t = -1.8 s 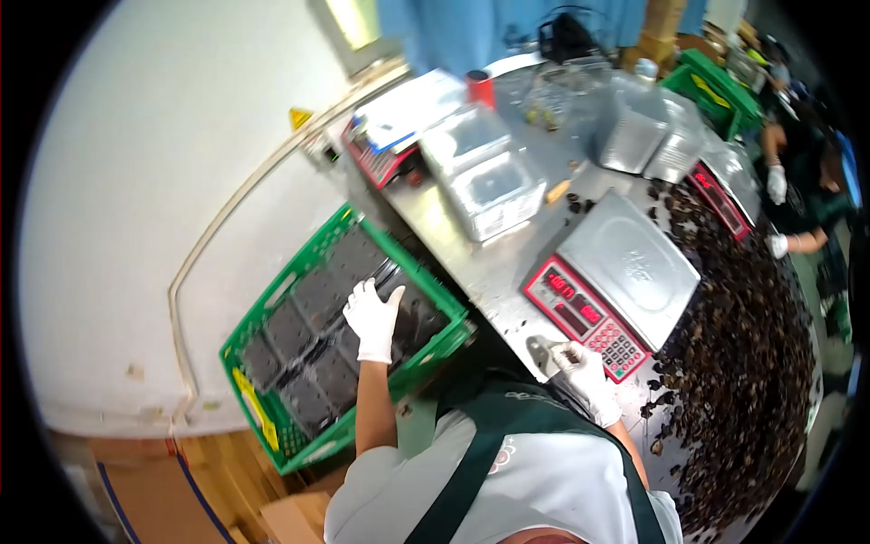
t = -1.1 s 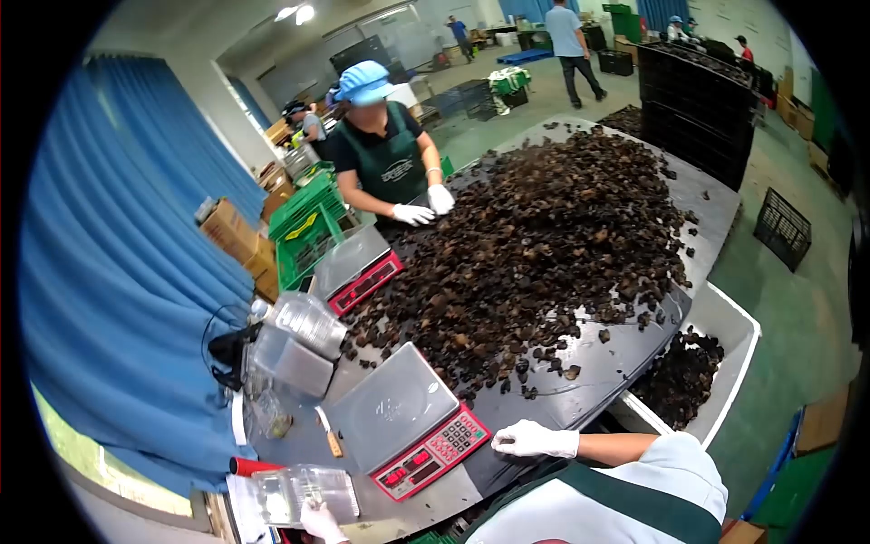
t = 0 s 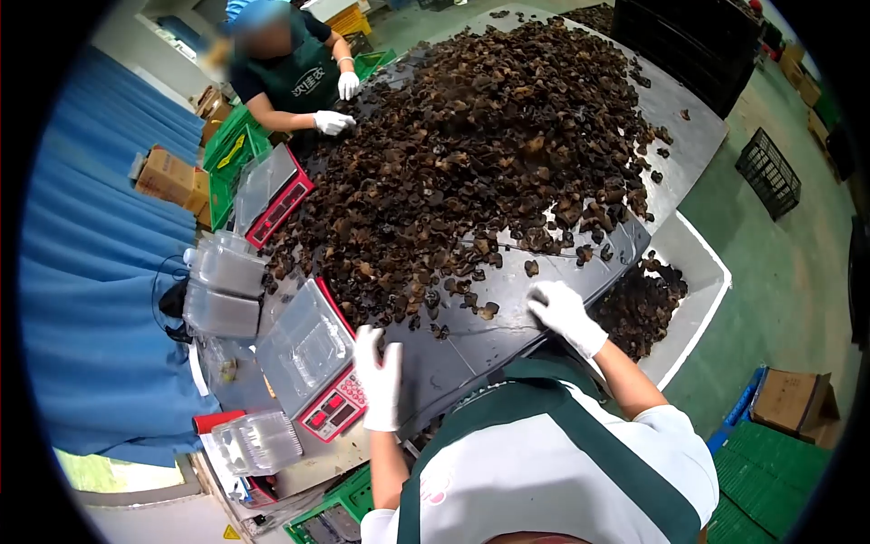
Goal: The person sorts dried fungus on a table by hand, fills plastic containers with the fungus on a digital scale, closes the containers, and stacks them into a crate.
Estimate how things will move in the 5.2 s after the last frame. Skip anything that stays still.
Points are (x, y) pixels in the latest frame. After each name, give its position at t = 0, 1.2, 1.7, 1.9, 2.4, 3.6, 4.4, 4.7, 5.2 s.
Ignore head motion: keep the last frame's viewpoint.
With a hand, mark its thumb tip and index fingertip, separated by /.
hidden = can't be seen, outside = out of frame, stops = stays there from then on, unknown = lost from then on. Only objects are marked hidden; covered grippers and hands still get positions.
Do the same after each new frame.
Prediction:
handful of dried fungus: hidden hidden hidden (476, 293) (483, 291) (487, 304) (284, 345) (303, 350) (302, 360)
left hand: (396, 348)/(378, 332) (445, 252)/(437, 217) (492, 273)/(479, 245) (480, 317)/(470, 290) (484, 312)/(460, 274) (493, 310)/(488, 292) (292, 340)/(279, 334) (308, 345)/(292, 334) (467, 343)/(440, 309)
right hand: (530, 305)/(532, 294) (469, 259)/(469, 234) (488, 257)/(494, 236) (485, 315)/(481, 288) (499, 262)/(503, 236) (518, 315)/(521, 266) (493, 319)/(484, 299) (472, 305)/(465, 295) (496, 280)/(502, 277)

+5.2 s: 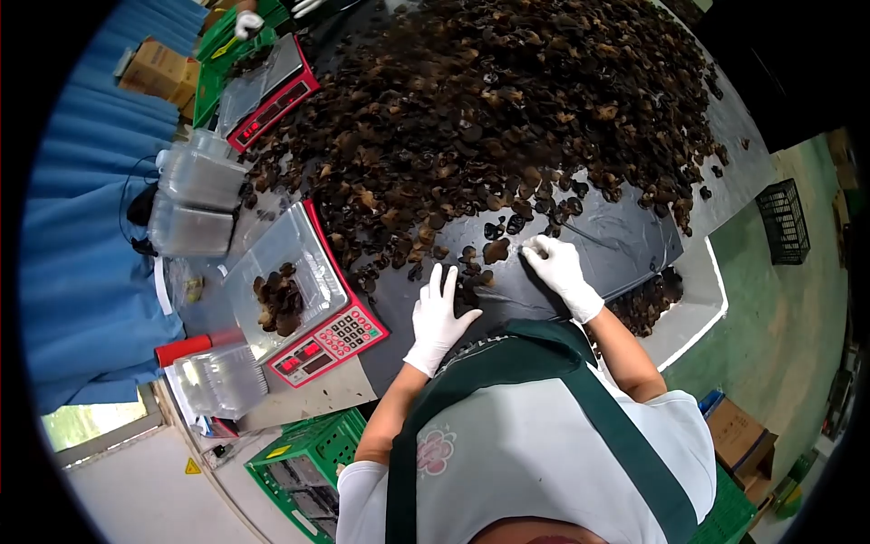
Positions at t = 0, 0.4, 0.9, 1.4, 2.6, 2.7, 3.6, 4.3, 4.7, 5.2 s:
handful of dried fungus: (468, 280) (482, 265) (447, 280) (452, 277) (456, 251) (455, 251) (342, 274) (299, 285) stops
left hand: (474, 313)/(452, 268) (494, 281)/(481, 246) (438, 264)/(454, 254) (427, 255)/(458, 237) (430, 228)/(458, 216) (431, 231)/(460, 215) (302, 276)/(320, 255) (178, 436)/(159, 400) unknown
right hand: (524, 251)/(530, 248) (561, 247)/(565, 232) (537, 263)/(544, 240) (654, 267)/(667, 245) (498, 160)/(496, 156) (503, 171)/(504, 166) (490, 240)/(485, 224) (494, 240)/(489, 227) (488, 239)/(480, 226) (484, 240)/(480, 230)

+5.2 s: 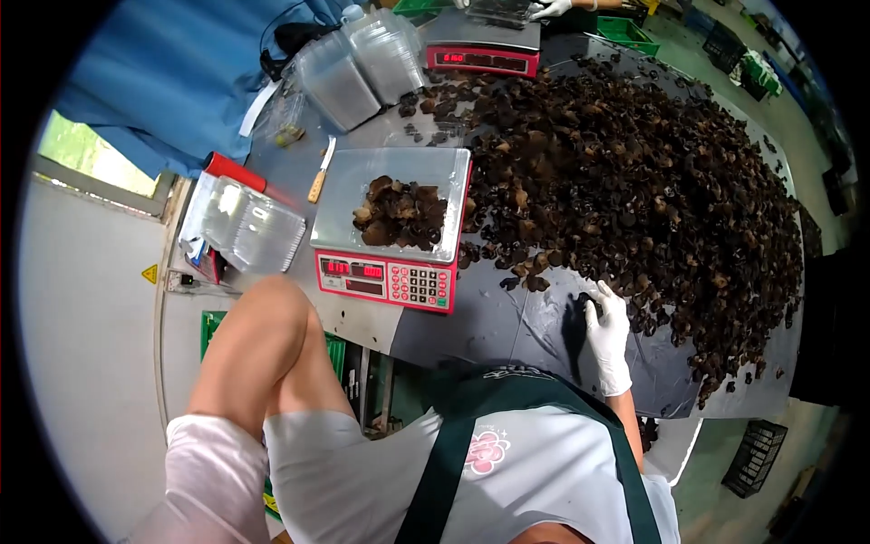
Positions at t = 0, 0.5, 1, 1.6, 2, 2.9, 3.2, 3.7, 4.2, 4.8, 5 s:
right hand: (590, 304)/(594, 294) (589, 301)/(593, 293) (567, 241)/(572, 229) (545, 212)/(545, 197) (639, 220)/(656, 210) (547, 300)/(550, 279) (583, 285)/(585, 268) (586, 282)/(603, 255) (591, 277)/(600, 261) (516, 316)/(515, 301) (518, 310)/(522, 297)

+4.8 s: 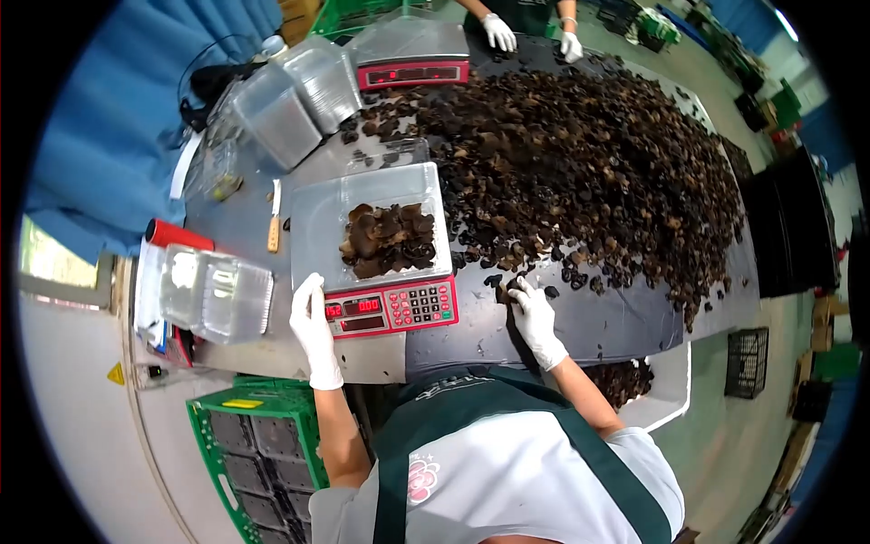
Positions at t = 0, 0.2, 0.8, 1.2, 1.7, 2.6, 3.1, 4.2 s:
left hand: (315, 288)/(315, 277) (316, 285)/(318, 275) (315, 258)/(320, 248) (314, 258)/(319, 248) (314, 262)/(318, 253) (309, 264)/(312, 257) (297, 231)/(292, 218) (310, 187)/(319, 180)
right hand: (515, 306)/(511, 293) (517, 300)/(519, 287) (477, 329)/(476, 308) (495, 345)/(528, 300) (460, 297)/(481, 257) (398, 243)/(399, 216) (489, 266)/(494, 247) (462, 247)/(464, 232)

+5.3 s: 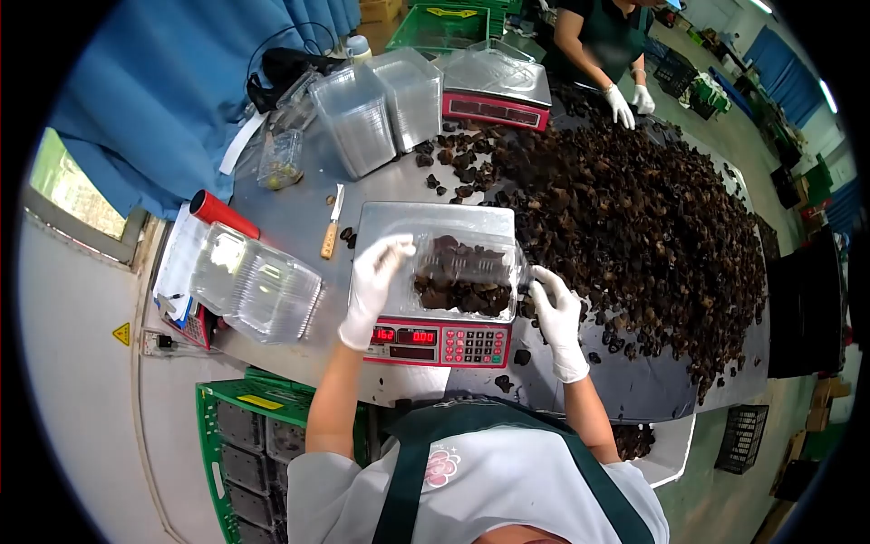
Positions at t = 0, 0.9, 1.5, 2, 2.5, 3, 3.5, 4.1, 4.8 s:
clear plastic clamshell container: (466, 275) (459, 299) (379, 431) (361, 471) (294, 490) (273, 478) hidden hidden hidden
clear plastic clamshell container: (256, 283) (256, 283) (256, 283) (256, 283) (256, 283) (256, 283) (258, 284) (275, 295) (450, 267)
left hand: (401, 251)/(408, 239) (406, 334)/(402, 319) (336, 420)/(316, 420) (327, 479)/(308, 452) (276, 491)/(276, 496) (268, 412)/(247, 404) (285, 295)/(279, 286) (270, 277)/(260, 273) (493, 318)/(494, 302)
right hand: (530, 286)/(535, 268) (505, 332)/(510, 325) (428, 367)/(421, 379) (391, 426)/(383, 420) (393, 448)/(385, 438) (523, 433)/(526, 428) (505, 472)/(506, 471) (522, 474)/(521, 476) (554, 480)/(548, 486)

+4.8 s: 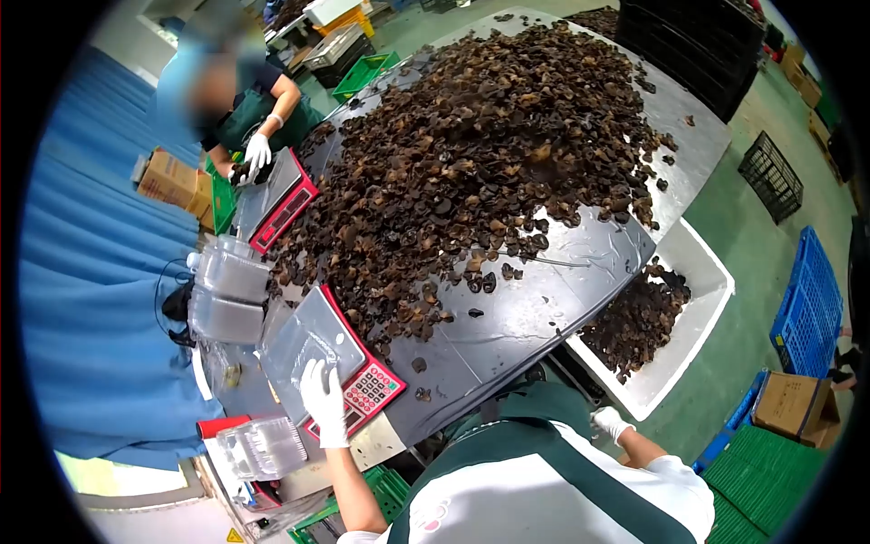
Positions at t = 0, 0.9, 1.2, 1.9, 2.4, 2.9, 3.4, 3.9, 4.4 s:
left hand: (337, 373)/(327, 364) (488, 287)/(462, 259) (447, 252)/(440, 225) (430, 181)/(398, 166) (437, 227)/(432, 207) (419, 243)/(413, 227) (469, 299)/(462, 277) (444, 287)/(427, 265) (467, 286)/(447, 253)
right hand: (588, 412)/(588, 421) (494, 282)/(500, 245) (464, 257)/(468, 230) (456, 110)/(475, 93) (436, 216)/(436, 188) (471, 212)/(464, 180) (486, 297)/(476, 268) (534, 296)/(543, 261) (469, 279)/(478, 241)

